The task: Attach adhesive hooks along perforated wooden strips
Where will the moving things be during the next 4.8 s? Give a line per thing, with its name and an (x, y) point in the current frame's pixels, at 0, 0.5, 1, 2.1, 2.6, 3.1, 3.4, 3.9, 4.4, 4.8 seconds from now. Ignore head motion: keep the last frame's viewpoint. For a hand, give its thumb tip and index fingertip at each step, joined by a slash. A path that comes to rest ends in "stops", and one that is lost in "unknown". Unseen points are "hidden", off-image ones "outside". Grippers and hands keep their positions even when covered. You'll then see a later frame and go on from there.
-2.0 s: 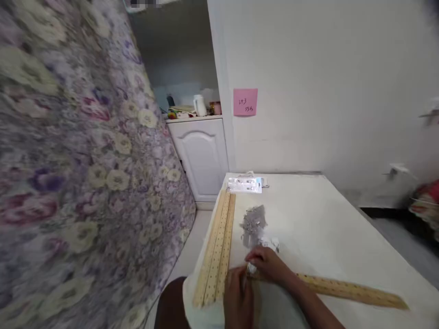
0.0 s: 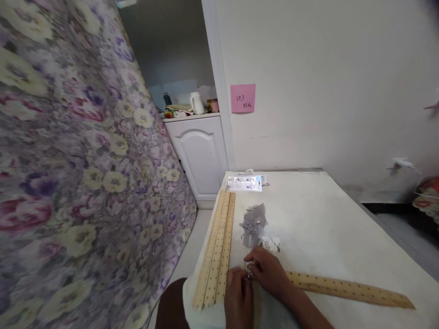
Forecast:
white adhesive hook: (276, 241) (276, 241) (276, 241) (276, 241) (276, 241) (277, 240) (278, 248) (271, 282) (268, 281) (266, 281)
left hand: (248, 279)/(251, 279) (249, 279)/(251, 277) (248, 279)/(251, 279) (244, 281)/(247, 279) (246, 280)/(248, 282) (248, 280)/(250, 279) (252, 281)/(254, 284) (273, 282)/(269, 289) (269, 281)/(264, 288) (267, 281)/(262, 289)
right hand: (253, 266)/(247, 264) (252, 267)/(247, 263) (252, 268)/(247, 263) (300, 285)/(289, 273) (288, 263)/(285, 256) (286, 246)/(286, 251) (288, 256)/(288, 259) (287, 284)/(286, 286) (285, 280)/(282, 283) (281, 284)/(280, 290)

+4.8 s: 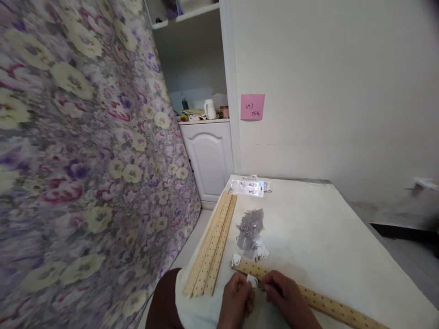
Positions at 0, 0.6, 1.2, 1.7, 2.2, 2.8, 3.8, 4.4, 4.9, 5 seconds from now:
white adhesive hook: (252, 281) (260, 293) (256, 267) stops
left hand: (253, 281)/(248, 289) (261, 285)/(253, 287) (253, 283)/(255, 284) stops
right hand: (266, 287)/(265, 292) (258, 288)/(257, 287) (260, 263)/(257, 266) (261, 262)/(259, 266) (260, 265)/(257, 266) (260, 265)/(257, 266) (259, 267)/(257, 267) (258, 268)/(258, 268) (257, 267)/(259, 266) (260, 263)/(260, 263)

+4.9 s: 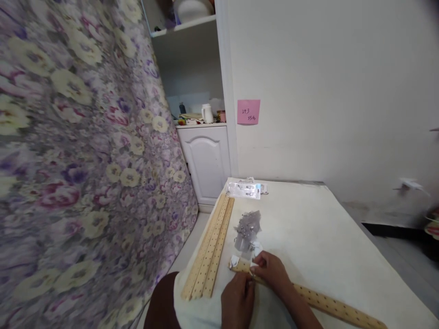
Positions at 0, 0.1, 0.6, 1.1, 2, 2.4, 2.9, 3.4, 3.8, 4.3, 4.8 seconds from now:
white adhesive hook: hidden hidden (256, 252) (258, 252) (275, 277) (281, 282) (278, 277) stops
left hand: (249, 284)/(253, 285) (248, 285)/(252, 285) (247, 282)/(250, 284) (248, 281)/(251, 284) (274, 280)/(276, 286) (278, 287)/(276, 293) (276, 289)/(277, 297) stops
right hand: (255, 268)/(256, 267) (257, 264)/(257, 264) (265, 259)/(260, 259) (265, 253)/(265, 257) (278, 273)/(277, 276) (285, 279)/(282, 277) (283, 273)/(275, 271) (282, 271)/(275, 271) (281, 272)/(275, 272) (281, 276)/(276, 271) (281, 277)/(276, 271)

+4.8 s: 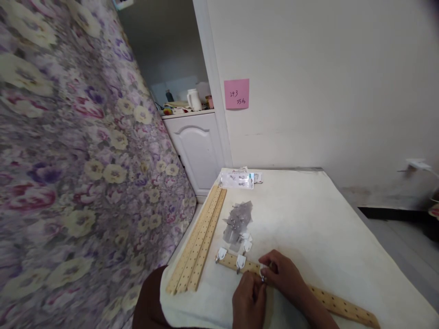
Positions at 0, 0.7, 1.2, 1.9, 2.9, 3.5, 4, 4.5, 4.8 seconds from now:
white adhesive hook: hidden hidden hidden hidden hidden (247, 237) (253, 236) (272, 243) (272, 243)
left hand: (261, 283)/(261, 293) (260, 285)/(261, 292) (260, 289)/(261, 288) (239, 251)/(242, 248) unknown
right hand: (267, 271)/(262, 265) (266, 272)/(263, 265) (266, 271)/(264, 263) (290, 293)/(284, 282) stops

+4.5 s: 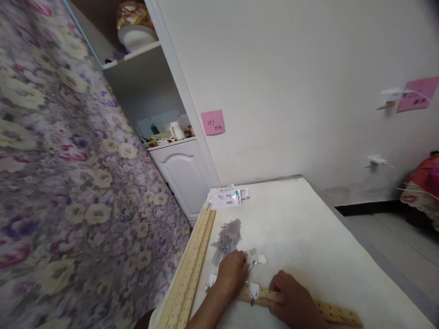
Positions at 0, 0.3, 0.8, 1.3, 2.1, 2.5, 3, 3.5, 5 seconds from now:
perforated wooden strip: (283, 302) (283, 302) (282, 302) (280, 302) (272, 303) stops
white adhesive hook: (242, 268) (242, 268) (242, 268) (242, 268) (242, 268) (242, 268) (257, 270) (262, 276) (270, 298)
left hand: (245, 263)/(246, 266) (252, 275)/(250, 273) (250, 265)/(251, 261) (219, 246)/(217, 247) (214, 245)/(217, 252) (201, 250)/(206, 248) (224, 306)/(230, 298) (225, 305)/(230, 298) (267, 319)/(271, 323)
right hand: (282, 308)/(275, 297) (281, 307)/(275, 298) (281, 307)/(274, 299) (280, 308)/(274, 298) (273, 310)/(268, 302) (269, 312)/(263, 301) (267, 268)/(259, 262) (266, 270)/(266, 275) (276, 293)/(272, 291)

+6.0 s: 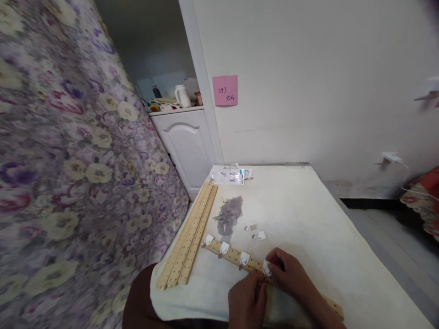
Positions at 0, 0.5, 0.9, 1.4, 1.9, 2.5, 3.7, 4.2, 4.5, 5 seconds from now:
left hand: (262, 284)/(264, 287) (262, 285)/(265, 288) (261, 285)/(265, 287) (260, 285)/(264, 289) (260, 286)/(265, 288) (260, 286)/(265, 288) (261, 287)/(266, 287) (261, 287)/(266, 290) (261, 288)/(266, 288) (258, 294)/(262, 298)

